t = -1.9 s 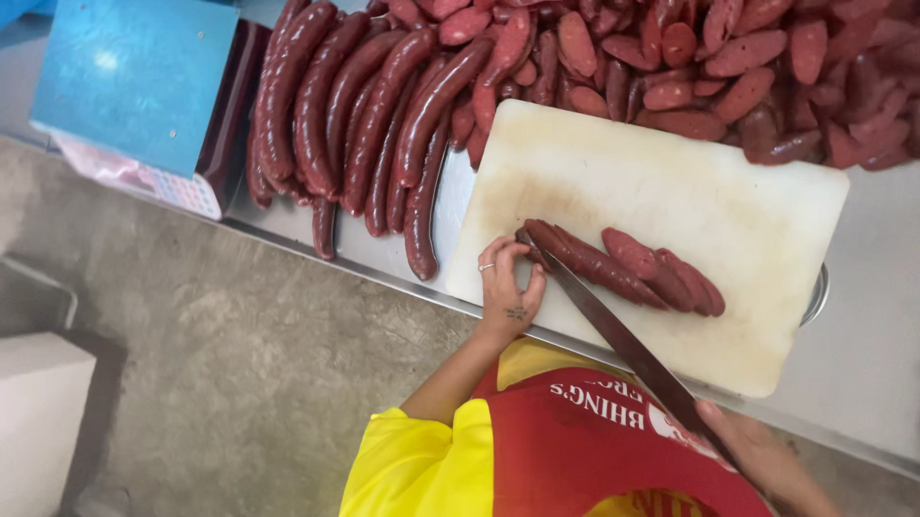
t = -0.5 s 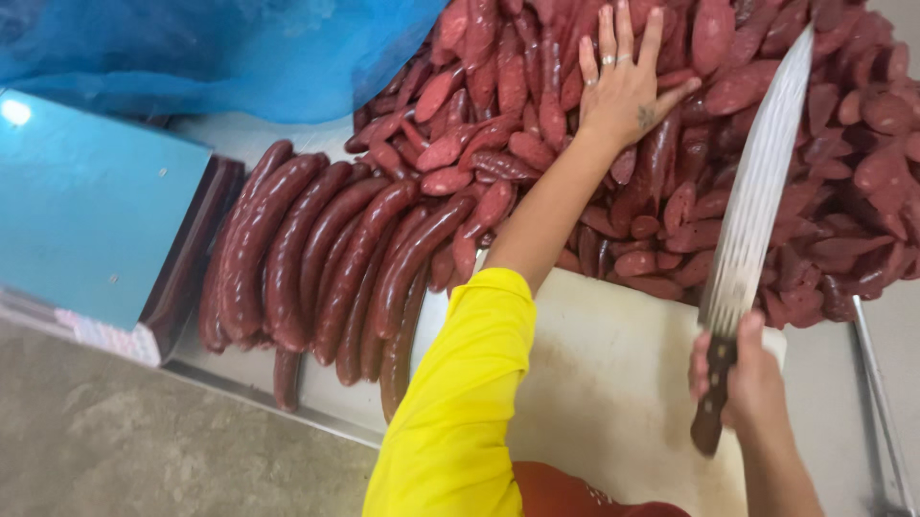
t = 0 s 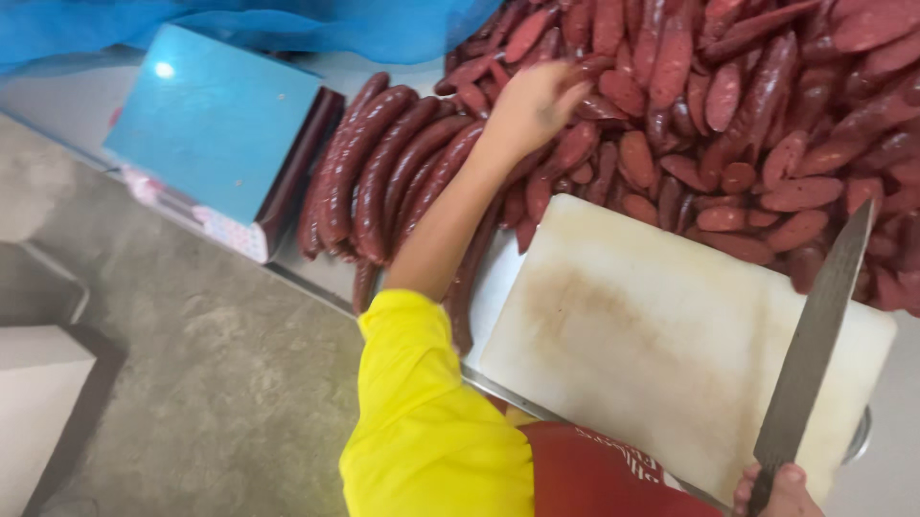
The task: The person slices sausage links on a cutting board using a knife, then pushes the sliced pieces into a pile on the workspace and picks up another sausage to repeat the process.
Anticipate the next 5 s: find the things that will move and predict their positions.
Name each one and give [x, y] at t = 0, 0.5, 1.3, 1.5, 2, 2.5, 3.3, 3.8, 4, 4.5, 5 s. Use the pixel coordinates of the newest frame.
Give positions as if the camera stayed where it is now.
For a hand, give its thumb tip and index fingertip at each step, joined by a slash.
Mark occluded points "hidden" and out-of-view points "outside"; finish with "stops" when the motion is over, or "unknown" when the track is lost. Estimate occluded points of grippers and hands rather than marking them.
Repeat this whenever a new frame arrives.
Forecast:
large kitchen knife: [805, 373] [765, 335] [728, 478] [717, 474] [709, 464] [625, 364] [616, 361] [708, 490] [685, 476] [641, 409] [629, 414]
dark red sausage: [503, 196] [534, 195] [659, 373] [650, 365] [649, 363] [647, 366] [631, 354] [632, 359] [627, 354] stops
left hand: [586, 98]/[577, 91] [500, 245]/[488, 204] [654, 396]/[655, 390] [656, 400]/[653, 392] [661, 416]/[650, 410] [657, 411]/[653, 403] [633, 389]/[625, 375] [614, 382]/[607, 366] [612, 380]/[606, 364] [592, 369]/[587, 355] [587, 369]/[584, 351]
right hand: [799, 465]/[752, 473] [777, 449]/[735, 453] outside outside outside [684, 436]/[689, 450] [671, 435]/[680, 454] outside outside [685, 467]/[693, 483] [670, 476]/[682, 493]

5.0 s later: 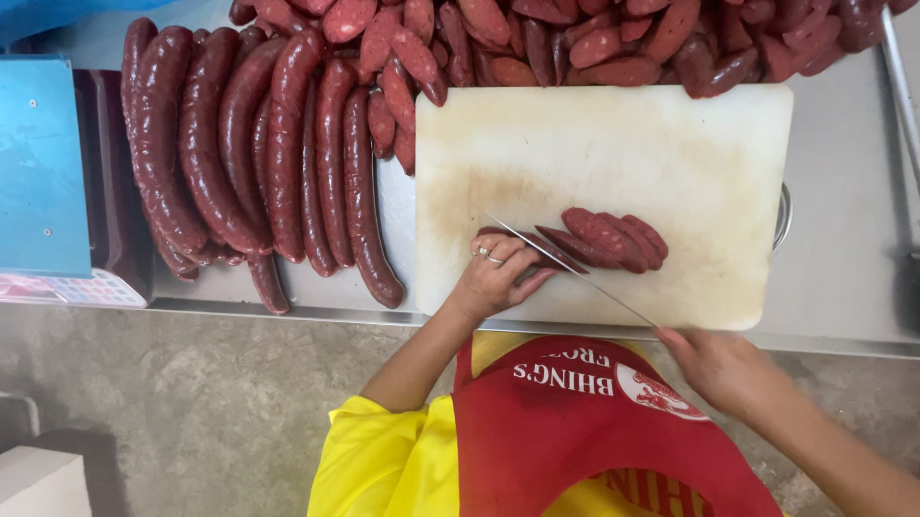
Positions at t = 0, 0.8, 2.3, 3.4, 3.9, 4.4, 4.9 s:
large kitchen knife: [604, 293] [626, 318] [624, 313] outside [719, 149] [729, 201] [728, 265]
dark red sausage: [572, 246] [577, 238] [568, 228] outside hidden hidden hidden
long dark red sausage: [361, 201] [361, 201] [361, 201] [361, 201] [363, 194] [345, 210] [612, 280]
left hand: [548, 273]/[538, 259] [525, 265]/[521, 255] [506, 253]/[484, 240] outside [375, 204]/[340, 190] [384, 232]/[358, 202] [677, 316]/[659, 274]
right hand: [659, 334]/[674, 341] [700, 374]/[723, 384] [679, 329]/[696, 376] outside/[754, 53] [741, 258]/[700, 283] [743, 308]/[715, 307] [805, 345]/[774, 367]

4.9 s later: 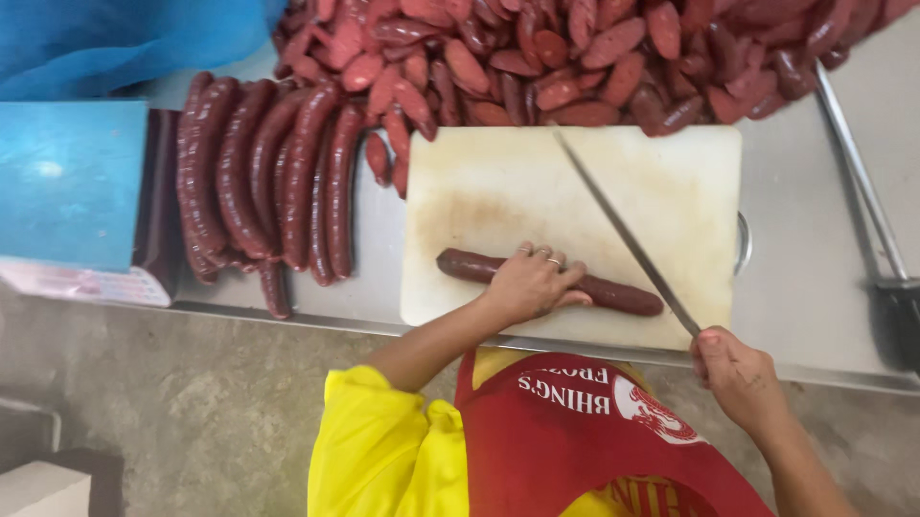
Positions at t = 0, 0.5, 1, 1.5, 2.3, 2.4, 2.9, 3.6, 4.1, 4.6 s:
large kitchen knife: [644, 261] [636, 313] [562, 267] [674, 355] [677, 349] [669, 351] [596, 303] [535, 266] [635, 337] [567, 296]
long dark red sausage: [549, 281] [525, 265] [523, 266] [523, 269] [514, 266] [514, 265] [510, 268] [520, 261] stops
left hand: [589, 303]/[573, 267] [592, 293]/[582, 277] [594, 299]/[581, 287] [592, 297]/[583, 290] [571, 292]/[555, 281] [570, 290]/[554, 281] [538, 289]/[522, 278] [535, 286]/[519, 269] [530, 281]/[509, 266] [509, 282]/[490, 268]
right hand: [712, 328]/[696, 354] [717, 368]/[736, 372] [623, 302]/[644, 311] [752, 404]/[773, 416] [755, 403]/[771, 410] [740, 396]/[759, 404] [655, 337]/[667, 348] [597, 311]/[616, 317] [693, 374]/[714, 383] [621, 329]/[632, 337]

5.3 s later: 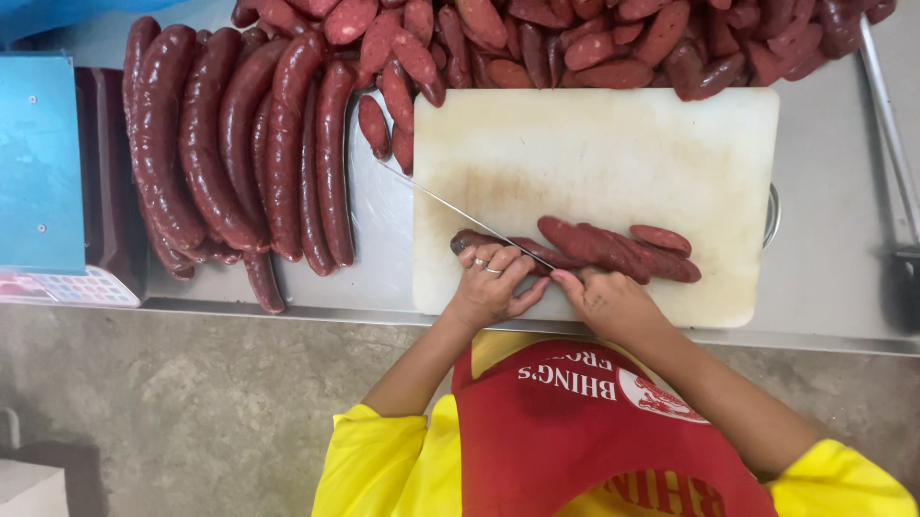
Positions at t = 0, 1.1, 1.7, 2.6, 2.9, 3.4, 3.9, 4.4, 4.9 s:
large kitchen knife: [503, 237] [576, 291] [474, 230] [477, 242] [561, 292] [665, 290] [618, 265] [877, 4] [841, 210]
long dark red sausage: [575, 251] [573, 246] [575, 241] [576, 244] [572, 240] [598, 234] [570, 193] hidden hidden
left hand: [540, 278]/[530, 265] [499, 274]/[496, 264] [497, 273]/[493, 262] [491, 272]/[484, 261] [483, 272]/[468, 258] [558, 210]/[529, 179] [602, 198]/[552, 144] [650, 132]/[653, 65] [705, 22]/outside
right hand: [583, 295]/[580, 282] [647, 339]/[648, 331] [550, 287]/[545, 274] [544, 296]/[552, 289] [628, 326]/[640, 352] [709, 333]/[684, 375] [651, 262]/[644, 315] [867, 130]/[768, 184] [829, 282]/[757, 302]

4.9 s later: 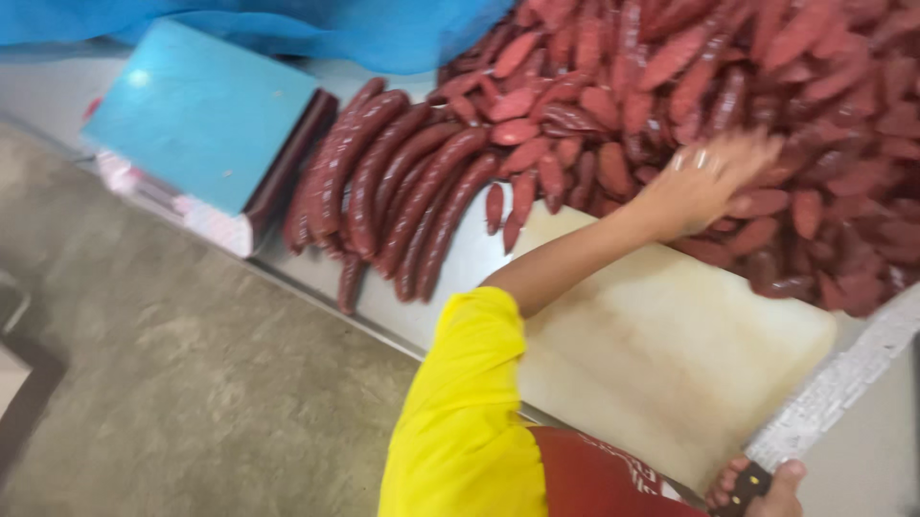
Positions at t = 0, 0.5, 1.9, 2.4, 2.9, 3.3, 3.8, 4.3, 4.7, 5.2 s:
large kitchen knife: [819, 402] [715, 322] [639, 450] [645, 454] [572, 346] [645, 478] [564, 351] [609, 443] [562, 354] [571, 380]
slender dark red sausage: [447, 223] [431, 227] [584, 338] [582, 337] [585, 332] [583, 332] [578, 330] stops
left hand: [732, 209]/[759, 155] [447, 236]/[423, 223] [607, 404]/[614, 396] [602, 397]/[602, 386] [601, 393]/[604, 381] [590, 385]/[591, 373] [576, 378]/[578, 366] [569, 368]/[567, 356] [562, 364]/[560, 351] [559, 361]/[556, 350]
right hand: [801, 465]/[733, 464] [724, 388]/[677, 409] outside outside [620, 418]/[627, 434] outside [606, 419]/[620, 440] [653, 511]/outside [600, 418]/[608, 434] [609, 442]/[621, 461]

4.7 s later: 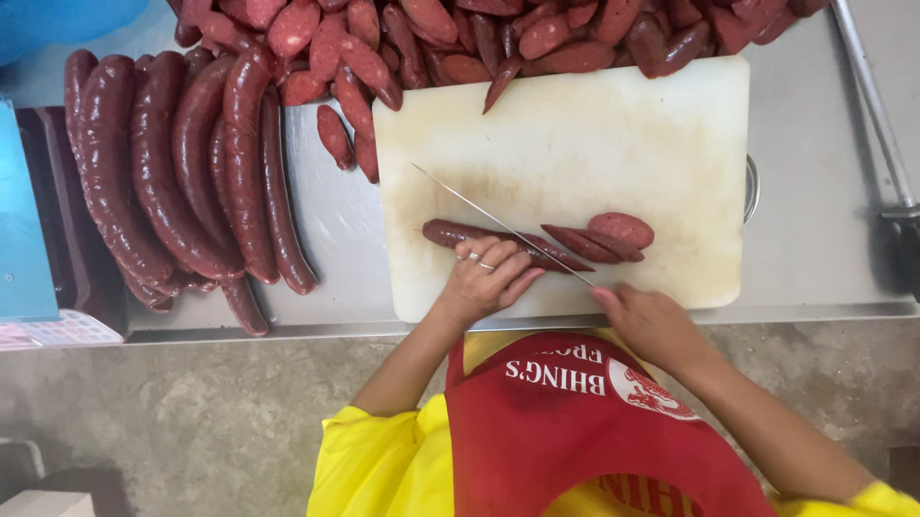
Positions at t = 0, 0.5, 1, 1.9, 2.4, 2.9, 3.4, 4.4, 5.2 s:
large kitchen knife: [535, 248] [556, 269] [617, 320] [603, 321] [528, 266] [460, 237] [680, 302] outside [769, 174]
slender dark red sausage: [528, 244] [534, 246] [543, 249] [535, 246] [537, 238] [535, 234] [538, 238] outside hidden
left hand: [537, 271]/[529, 262] [533, 269]/[523, 263] [508, 267]/[501, 258] [484, 263]/[479, 252] [470, 258]/[463, 248] [460, 257]/[455, 247] [454, 215]/[448, 207] outside [563, 107]/[532, 11]
right hand: [600, 297]/[614, 302] [617, 315]/[636, 322] [694, 384]/[701, 373] [672, 381]/[690, 381] [608, 329]/[598, 307] [519, 281]/[542, 287] [714, 340]/[712, 392] [773, 53]/[689, 140] [775, 259]/[713, 285]

